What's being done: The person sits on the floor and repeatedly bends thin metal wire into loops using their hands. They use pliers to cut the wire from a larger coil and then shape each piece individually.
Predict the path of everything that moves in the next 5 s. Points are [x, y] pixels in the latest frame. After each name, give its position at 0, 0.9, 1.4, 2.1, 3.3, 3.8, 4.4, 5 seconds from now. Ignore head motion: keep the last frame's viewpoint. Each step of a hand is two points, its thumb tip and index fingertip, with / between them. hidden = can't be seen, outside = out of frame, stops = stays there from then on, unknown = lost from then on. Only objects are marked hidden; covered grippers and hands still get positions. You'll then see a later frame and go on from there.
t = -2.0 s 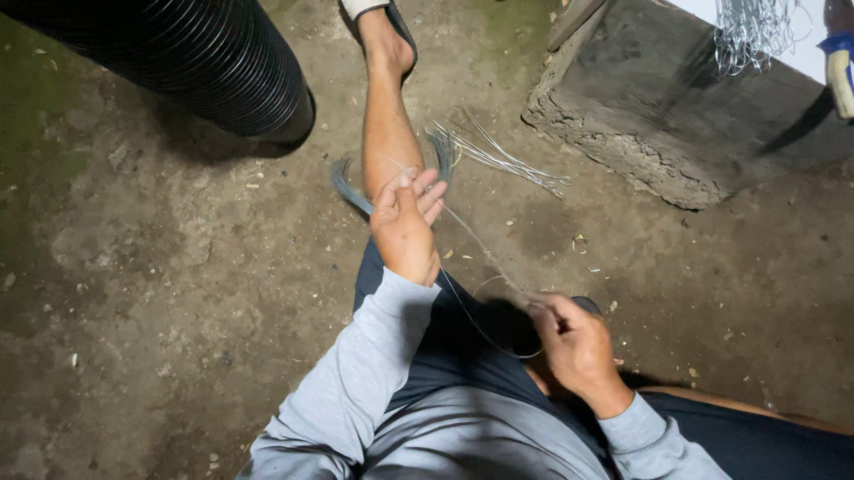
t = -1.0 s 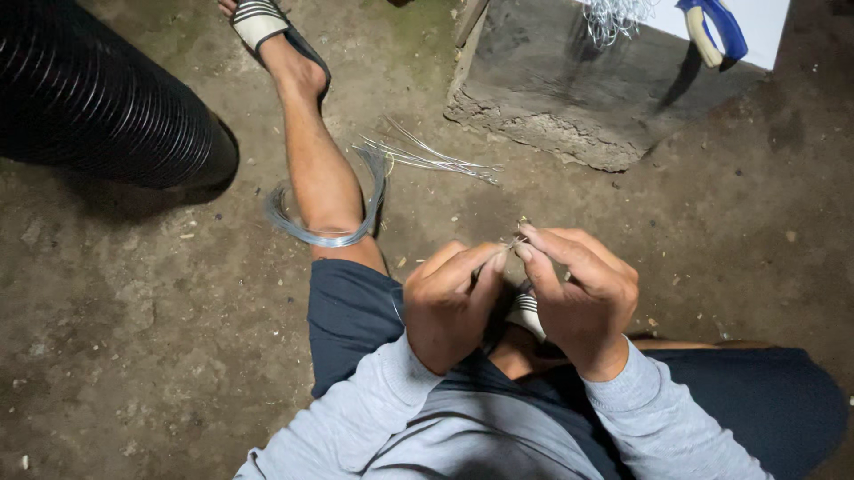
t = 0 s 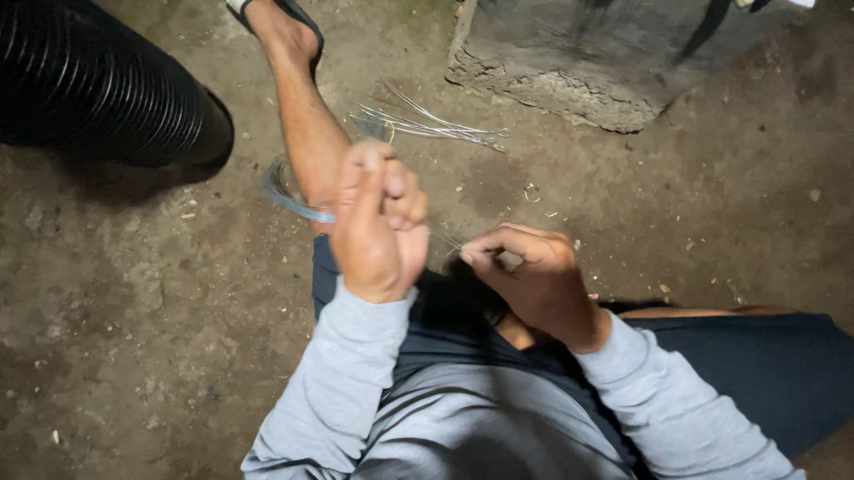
thin metal wire piece: [446, 241] [419, 231] [498, 182] [516, 216] [493, 241] [501, 278] [498, 252] [509, 268]
left hand: [365, 159]/[377, 154] [188, 195]/[209, 195] [386, 185]/[354, 174] [495, 237]/[496, 234] [492, 266]/[493, 279] [487, 292]/[486, 283] [497, 295]/[495, 304] [498, 289]/[494, 302]
right hand: [470, 257]/[473, 250] [544, 243]/[551, 241] [539, 218]/[538, 217] [513, 246]/[506, 247] [505, 293]/[506, 264] [509, 283]/[507, 297] [525, 306]/[523, 282] [520, 295]/[521, 292]

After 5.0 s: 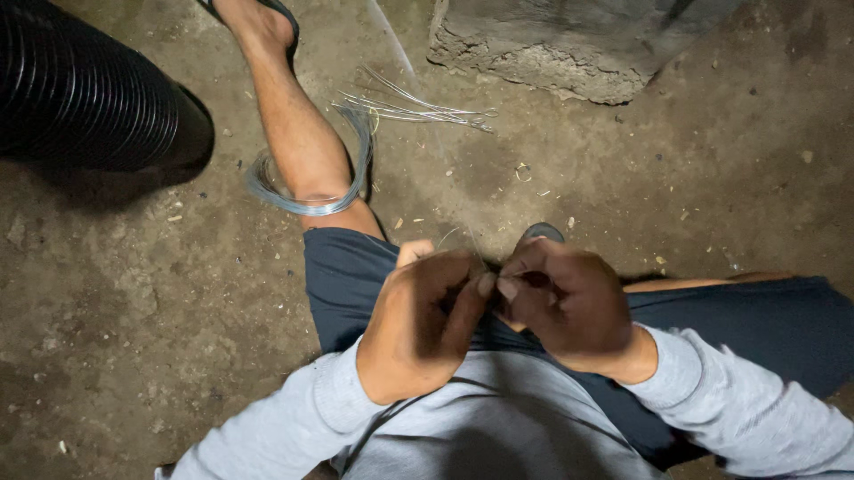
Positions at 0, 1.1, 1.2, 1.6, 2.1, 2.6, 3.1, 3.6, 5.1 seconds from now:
thin metal wire piece: [486, 267] [517, 294] [526, 270] [675, 89] [475, 75] [395, 93] stops
thin metal wire piece: hidden hidden hidden hidden hidden hidden hidden [404, 285] [430, 325]
left hand: [482, 286]/[479, 299] [450, 313]/[463, 294] [406, 298]/[416, 284] [296, 216]/[283, 214] [340, 211]/[335, 202] [336, 207]/[334, 201] [353, 222]/[347, 216] [342, 269]/[267, 248] [341, 195]/[375, 173]
right hand: [507, 290]/[507, 287] [627, 294]/[654, 302] [692, 252]/[712, 272] [739, 129]/[735, 148] [527, 94]/[522, 101] [517, 142]/[526, 139] [443, 179]/[446, 195] [442, 192]/[427, 170] [445, 299]/[417, 294]

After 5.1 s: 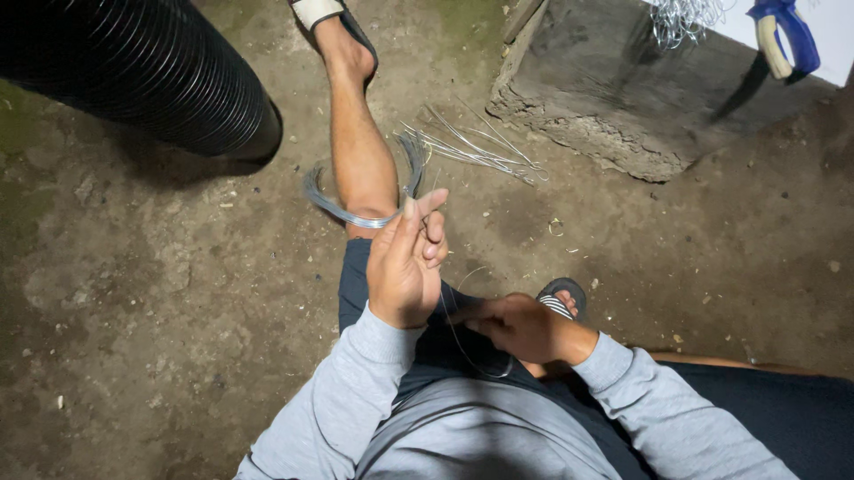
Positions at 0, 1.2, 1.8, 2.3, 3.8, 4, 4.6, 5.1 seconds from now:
thin metal wire piece: [460, 344] [535, 234] [463, 261] [454, 269] [508, 258] [507, 255] [502, 260] [511, 268]
left hand: [411, 209]/[442, 196] [513, 243]/[518, 232] [404, 192]/[421, 186] [250, 224]/[273, 222] [517, 269]/[517, 268] [512, 263]/[514, 261] [509, 269]/[509, 266] [521, 287]/[523, 299]
right hand: [474, 325]/[449, 315] [543, 238]/[555, 220] [479, 279]/[483, 270] [553, 294]/[565, 282] [529, 275]/[524, 279] [532, 277]/[522, 278] [530, 278]/[521, 285] [534, 329]/[530, 295]

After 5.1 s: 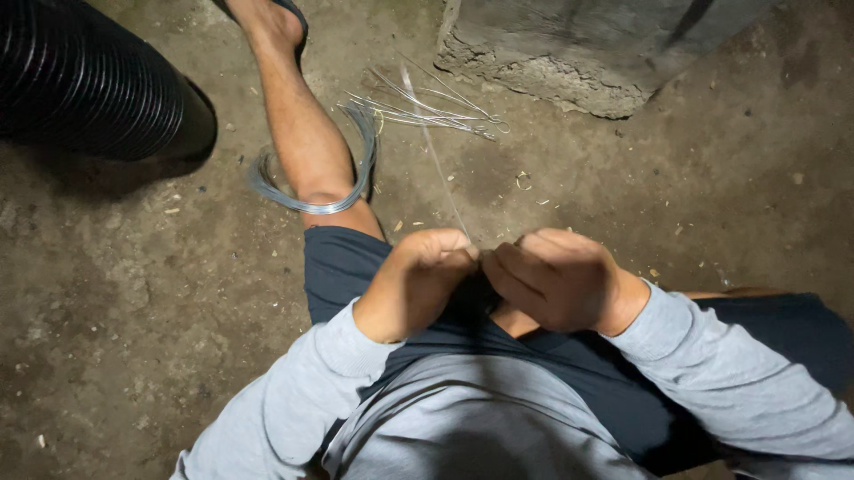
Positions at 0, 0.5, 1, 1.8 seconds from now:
thin metal wire piece: [467, 237] [470, 255] [478, 269] [471, 256]
left hand: [480, 255]/[484, 268] [472, 283]/[473, 272] [477, 281]/[477, 300] [477, 286]/[471, 290]
right hand: [499, 297]/[490, 263] [499, 275]/[504, 291] [506, 300]/[500, 282] [501, 285]/[504, 288]

